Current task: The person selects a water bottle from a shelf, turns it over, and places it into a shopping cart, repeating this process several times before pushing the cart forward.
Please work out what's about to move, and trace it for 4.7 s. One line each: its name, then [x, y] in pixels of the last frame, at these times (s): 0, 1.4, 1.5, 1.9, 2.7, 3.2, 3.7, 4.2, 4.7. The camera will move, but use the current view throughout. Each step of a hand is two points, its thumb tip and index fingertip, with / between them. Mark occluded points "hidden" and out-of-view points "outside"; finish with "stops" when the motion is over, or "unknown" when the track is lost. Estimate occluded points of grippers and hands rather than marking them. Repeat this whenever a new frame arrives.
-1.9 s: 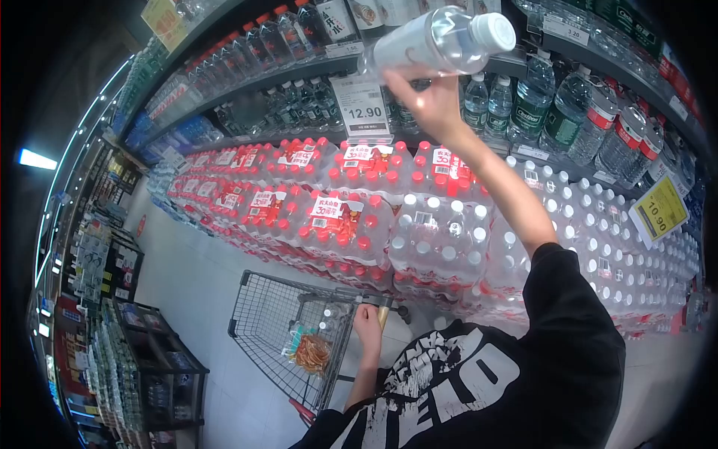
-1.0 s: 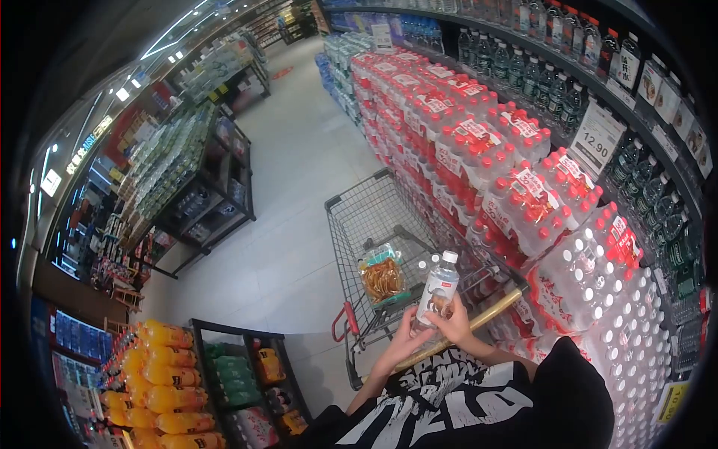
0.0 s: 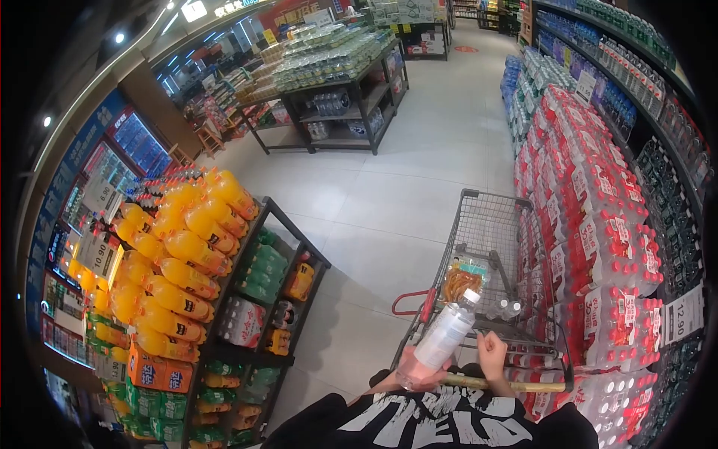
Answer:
clear water bottle with white label: [442, 338] [431, 330] [436, 331] [450, 338] [444, 346] [441, 365] [457, 349] [506, 323] [487, 293]
left hand: [413, 350]/[446, 367] [412, 342]/[442, 349] [416, 344]/[443, 344] [412, 351]/[437, 338] [431, 375]/[422, 334] [415, 366]/[422, 336] [447, 374]/[445, 336] [451, 351]/[454, 329] [443, 350]/[441, 348]
right hand: [481, 335]/[489, 346] [449, 332]/[442, 321] [449, 331]/[438, 321] [464, 331]/[434, 336] [436, 370]/[443, 322] [433, 380]/[459, 326] [470, 346]/[477, 323] [533, 316]/[538, 312] [487, 286]/[497, 280]

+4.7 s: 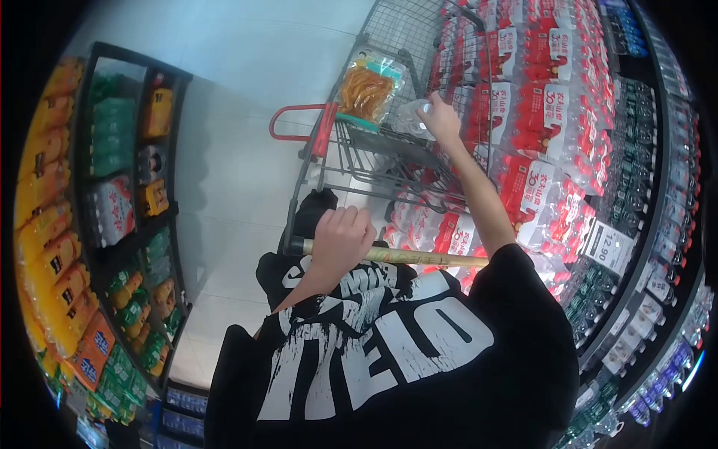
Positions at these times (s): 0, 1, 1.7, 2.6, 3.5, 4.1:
clear water bottle with white label: [413, 116] [401, 115] [430, 136] stops
left hand: [367, 221]/[363, 219] [357, 208]/[354, 207] [360, 205]/[357, 210] [358, 206]/[351, 208] [349, 197]/[337, 194] [470, 226]/[462, 221]
right hand: [418, 109]/[431, 104] [398, 113]/[406, 106] [447, 138]/[450, 129] [401, 225]/[398, 224] [412, 258]/[410, 252] [535, 337]/[532, 334]

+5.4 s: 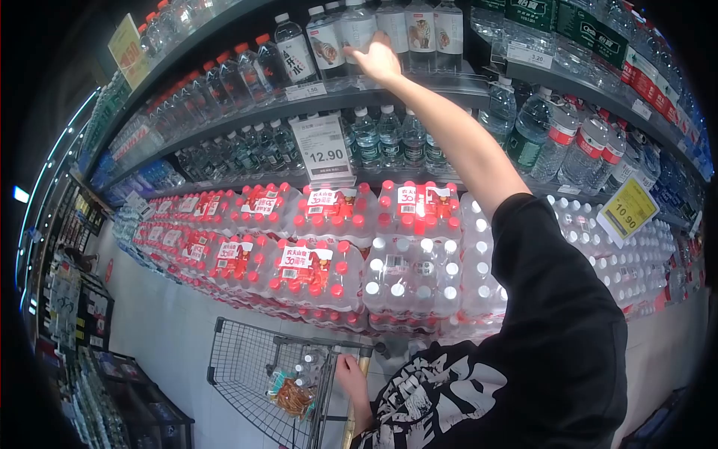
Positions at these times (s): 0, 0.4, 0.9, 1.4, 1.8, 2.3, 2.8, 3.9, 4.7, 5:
clear water bottle with white label: [359, 34] [376, 50] [315, 367] [290, 446] outside outside outside [272, 448] outside outside
left hand: [348, 355]/[353, 360] [349, 355]/[354, 359] [315, 399]/[325, 393] [308, 448]/[300, 437] outside outside outside outside outside outside
right hand: [344, 51]/[376, 38] [361, 54]/[388, 29] [312, 372]/[312, 358] [304, 448]/[294, 432] [308, 417]/[310, 420] [315, 425]/[306, 418] [315, 413]/[310, 408] [312, 397]/[311, 394] [299, 438]/[298, 431] outside

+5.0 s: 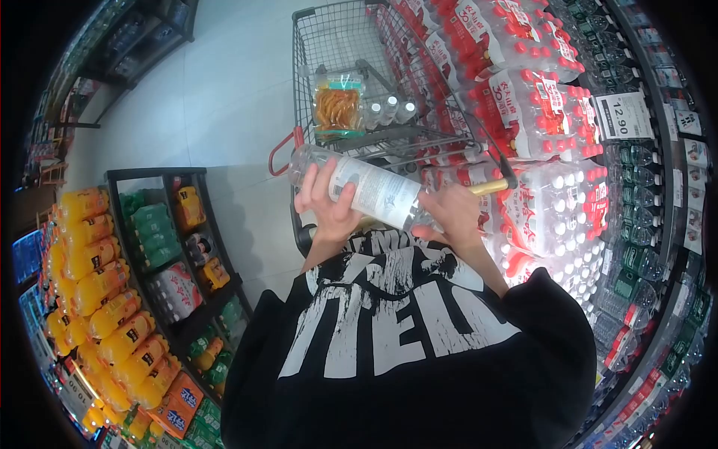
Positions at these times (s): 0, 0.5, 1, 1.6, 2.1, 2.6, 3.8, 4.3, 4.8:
clear water bottle with white label: [368, 191] [406, 137] [400, 63] [399, 100] [402, 101] stops
left hand: [365, 185]/[360, 179] [358, 176]/[339, 148] [344, 178]/[333, 160] [333, 177]/[323, 164] [336, 178]/[327, 165] [345, 181]/[332, 170] [515, 197]/[528, 175] [507, 156]/[502, 152] [502, 154]/[495, 149]
right hand: [409, 225]/[418, 184] [456, 123]/[450, 118] [409, 55]/[412, 51] [398, 101]/[399, 94] [406, 104]/[405, 84] [453, 68]/[448, 61] [692, 207]/[695, 207] [687, 146]/[693, 163] [691, 158]/[699, 171]

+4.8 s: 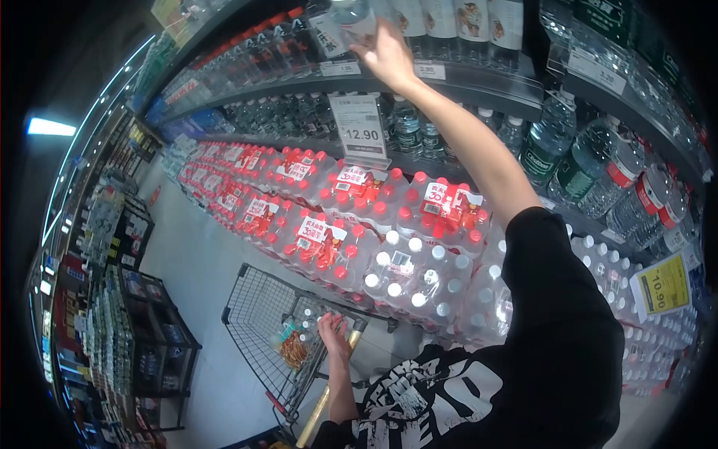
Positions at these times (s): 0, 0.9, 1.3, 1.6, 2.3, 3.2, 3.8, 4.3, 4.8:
clear water bottle with white label: [355, 19] [305, 394] [290, 429] [282, 436] [270, 448] [252, 413] [259, 386] [262, 392] [252, 409]
left hand: [327, 317]/[329, 315] [305, 392]/[310, 383] [297, 428]/[296, 417] [291, 437]/[290, 424] [272, 443]/[281, 425] [254, 421]/[266, 391] [267, 391]/[265, 383] [271, 409]/[278, 409] [285, 427]/[274, 411]
right hand: [353, 48]/[374, 21] [327, 398]/[324, 385] [311, 430]/[308, 417] [306, 438]/[304, 424] [274, 402]/[269, 396] [264, 354]/[252, 366] [257, 371]/[258, 365] [265, 364]/[257, 378] [257, 377]/[259, 378]

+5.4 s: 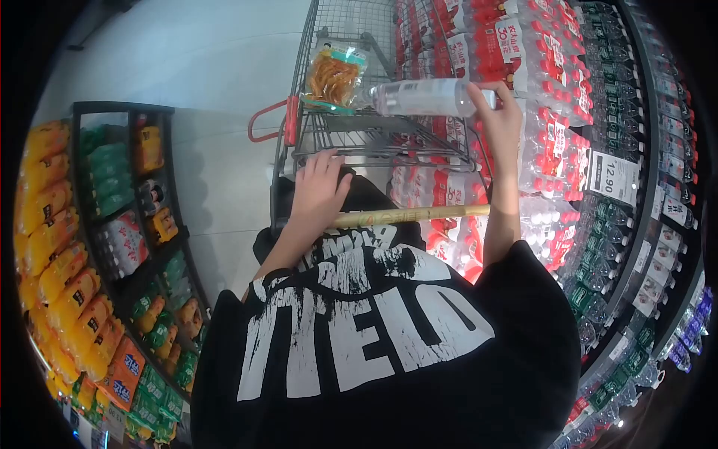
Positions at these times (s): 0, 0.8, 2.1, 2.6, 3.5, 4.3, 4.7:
clear water bottle with white label: [429, 98] [390, 91] hidden hidden hidden hidden hidden
left hand: [348, 178]/[342, 154] [313, 174]/[311, 163] [337, 179]/[331, 171] [346, 182]/[330, 190] [612, 310]/[618, 310] [654, 312]/[658, 316] [645, 324]/[655, 319]
right hand: [469, 88]/[474, 89] [387, 92]/[390, 84] [492, 162]/[497, 150] [505, 260]/[500, 260] [544, 290]/[541, 293] stops

